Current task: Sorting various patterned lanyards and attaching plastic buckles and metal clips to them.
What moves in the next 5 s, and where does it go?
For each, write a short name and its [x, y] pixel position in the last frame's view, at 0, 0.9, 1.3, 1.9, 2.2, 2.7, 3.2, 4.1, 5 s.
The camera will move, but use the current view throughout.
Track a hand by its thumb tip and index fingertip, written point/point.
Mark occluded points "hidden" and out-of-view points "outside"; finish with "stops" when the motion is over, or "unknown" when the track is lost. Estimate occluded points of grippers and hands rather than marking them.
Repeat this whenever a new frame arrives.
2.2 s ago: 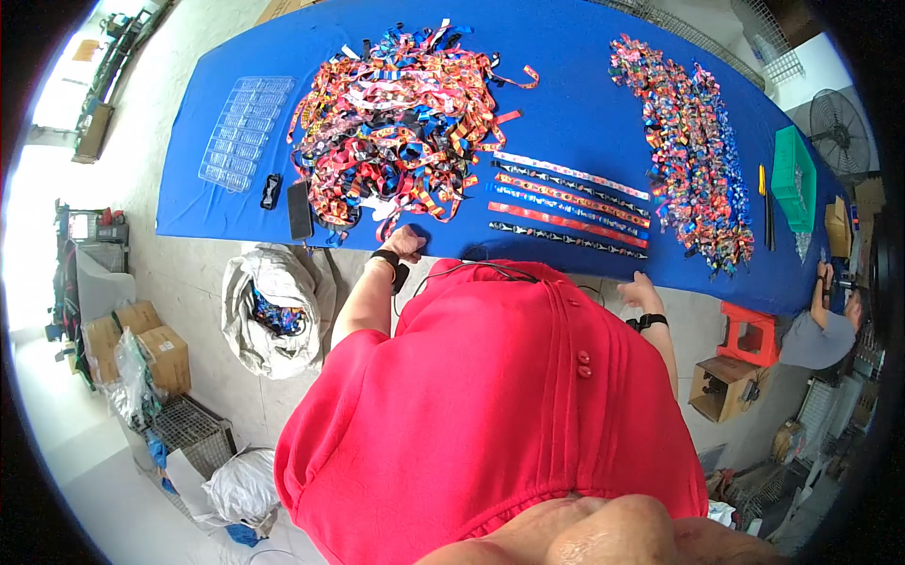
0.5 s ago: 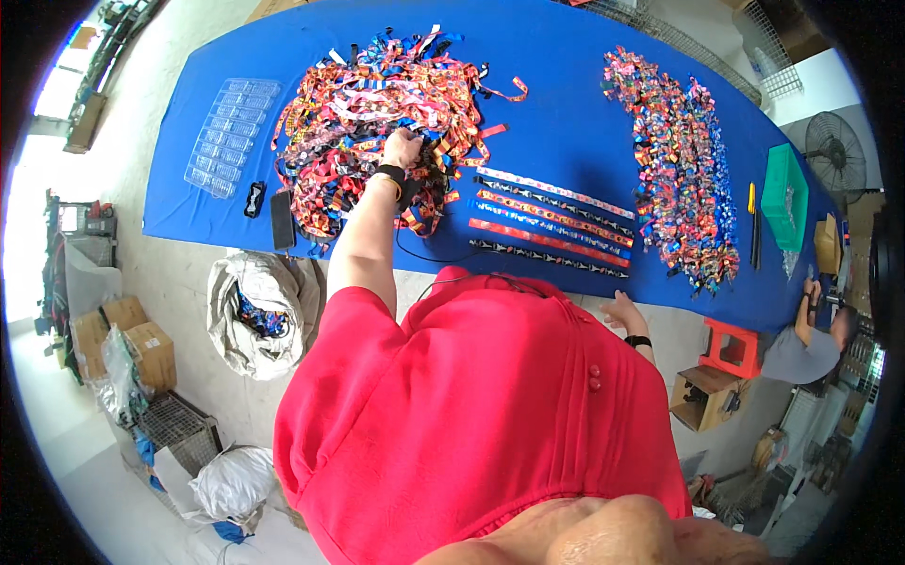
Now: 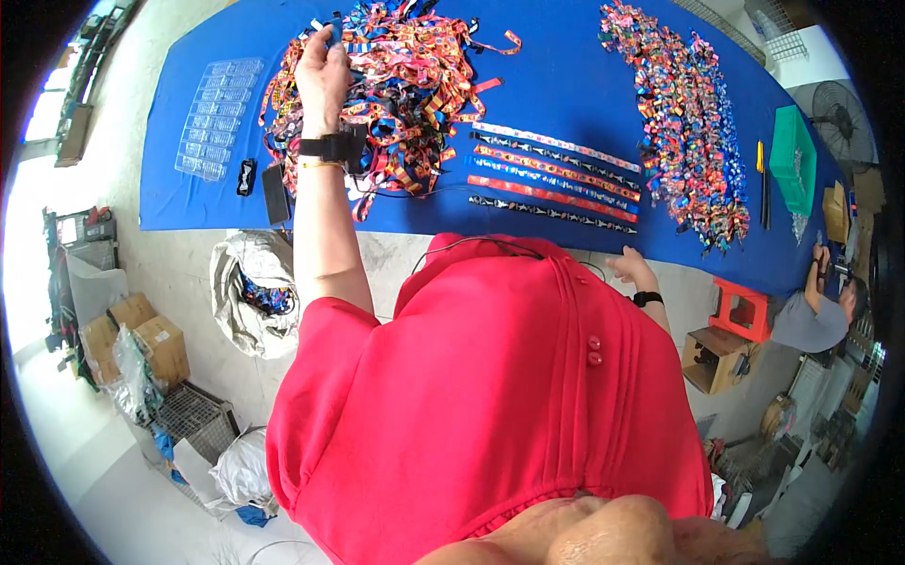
blue and black lanyard: [339, 42] [400, 126] [408, 144] [341, 125] [339, 107] stops
left hand: [345, 47]/[342, 32] [404, 173]/[406, 158] [419, 190]/[423, 174] [332, 127]/[329, 118] [369, 132]/[359, 116] [416, 146]/[410, 127] [418, 169]/[403, 145] [451, 131]/[442, 115] [455, 101]/[442, 82]

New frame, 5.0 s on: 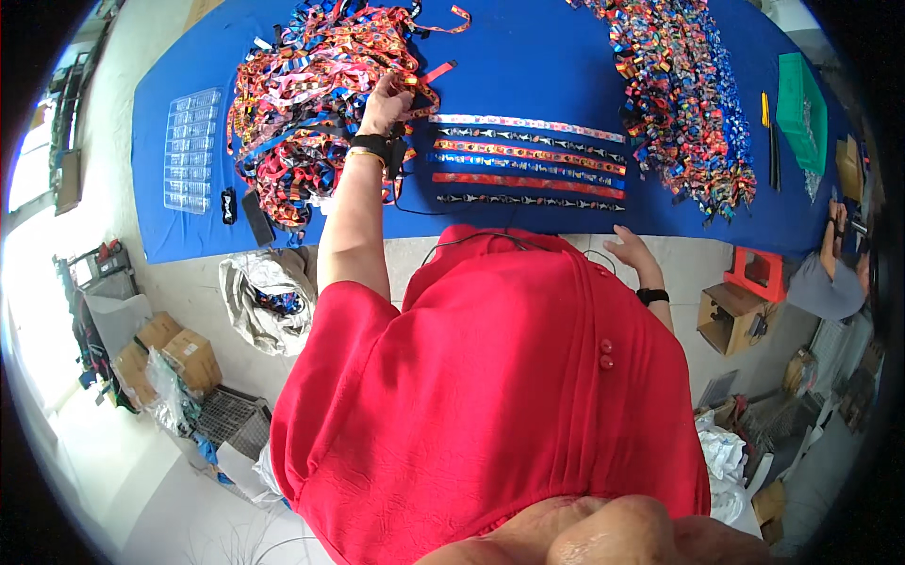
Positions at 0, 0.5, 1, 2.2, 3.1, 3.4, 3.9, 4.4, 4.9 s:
left hand: [409, 94]/[395, 75] [401, 91]/[384, 78] [347, 115]/[329, 102] [303, 209]/[293, 200] [297, 200]/[290, 194] [292, 196]/[287, 190] [302, 205]/[299, 200] [314, 210]/[302, 201] [306, 209]/[303, 205]
right hand: [604, 245]/[616, 227] [604, 243]/[614, 229] [606, 242]/[616, 228] [608, 238]/[628, 215] [607, 237]/[625, 217] [604, 237]/[623, 218] [603, 237]/[623, 216] stops

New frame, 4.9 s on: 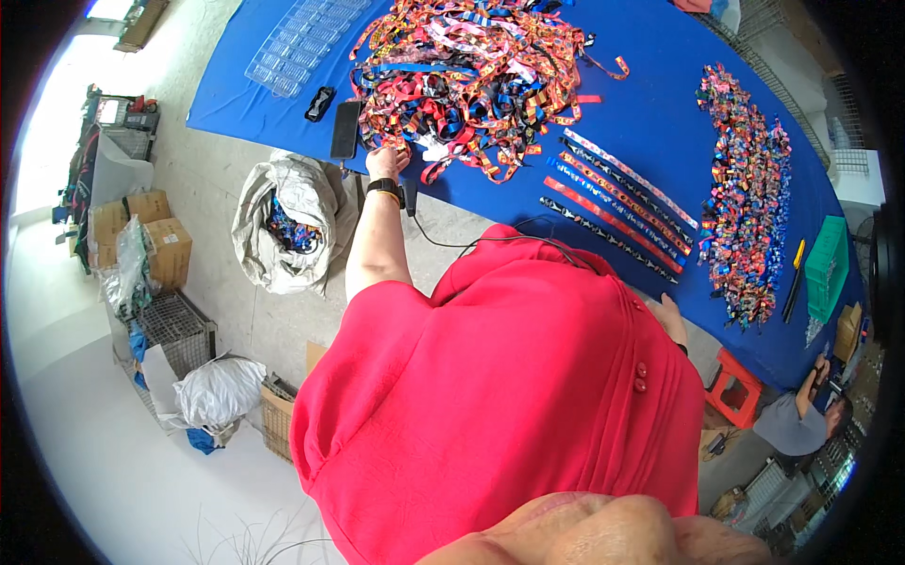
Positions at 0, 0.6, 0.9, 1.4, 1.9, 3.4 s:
orange patterned lanyard: hidden hidden [490, 69] [559, 98] [627, 239] [634, 169]
left hand: [394, 150]/[393, 145] [466, 84]/[459, 74] [495, 76]/[489, 69] [606, 125]/[608, 121] [638, 223]/[641, 226] [558, 118]/[553, 120]
right hand: [646, 305]/[665, 293] [644, 308]/[661, 297] [640, 307]/[655, 300] [659, 289]/[670, 274] [643, 235]/[639, 231] [690, 217]/[692, 225]

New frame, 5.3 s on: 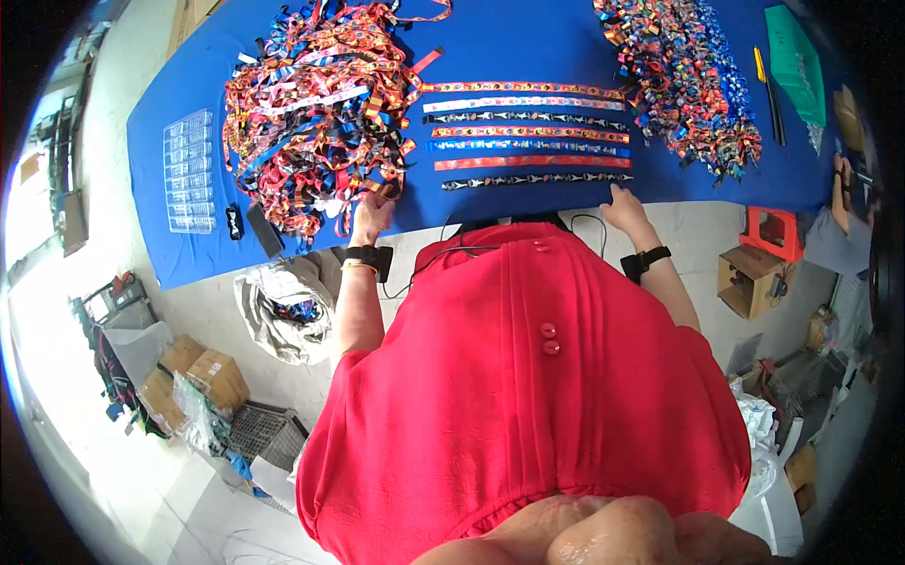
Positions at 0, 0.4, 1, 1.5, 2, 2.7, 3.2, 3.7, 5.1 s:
left hand: [393, 201]/[385, 204] [387, 208]/[378, 202] [387, 204]/[381, 198] [389, 204]/[388, 206] [395, 203]/[391, 205] [396, 201]/[392, 210] [394, 201]/[390, 211] [395, 194]/[389, 197] [362, 135]/[360, 130]

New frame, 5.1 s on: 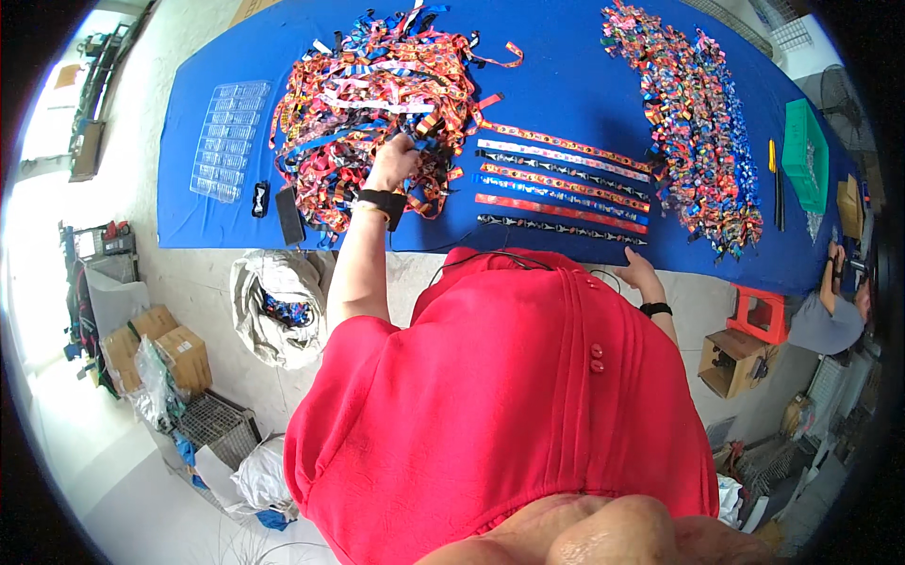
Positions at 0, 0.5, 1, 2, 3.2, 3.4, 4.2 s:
blue and black lanyard: [420, 143] [365, 144] [369, 156] [562, 202] [566, 176] [565, 153] [553, 133]
left hand: [413, 153]/[412, 148] [311, 150]/[310, 152] [338, 146]/[334, 146] [541, 208]/[542, 207] [453, 174]/[451, 179] [456, 139]/[456, 147] [459, 116]/[457, 120]
right hand: [613, 271]/[628, 246] [612, 270]/[629, 245] [615, 267]/[633, 244] [565, 212]/[568, 202] [662, 185]/[662, 186] [658, 175]/[656, 178] [634, 152]/[636, 160]

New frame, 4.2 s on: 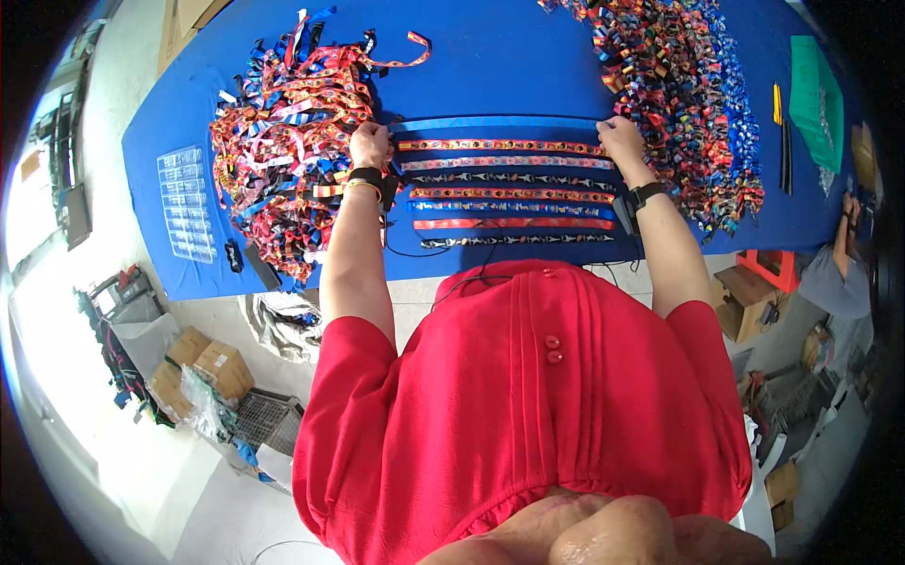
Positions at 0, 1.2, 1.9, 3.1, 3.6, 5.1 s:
left hand: [386, 125]/[385, 128] [369, 133]/[369, 130] [390, 123]/[390, 122] [389, 130]/[379, 125] [361, 197]/[359, 193] [367, 252]/[366, 249]
right hand: [599, 123]/[604, 130] [614, 122]/[614, 117] [612, 126]/[613, 126] [608, 127]/[622, 128] [613, 225]/[617, 230] [594, 255]/[620, 227]

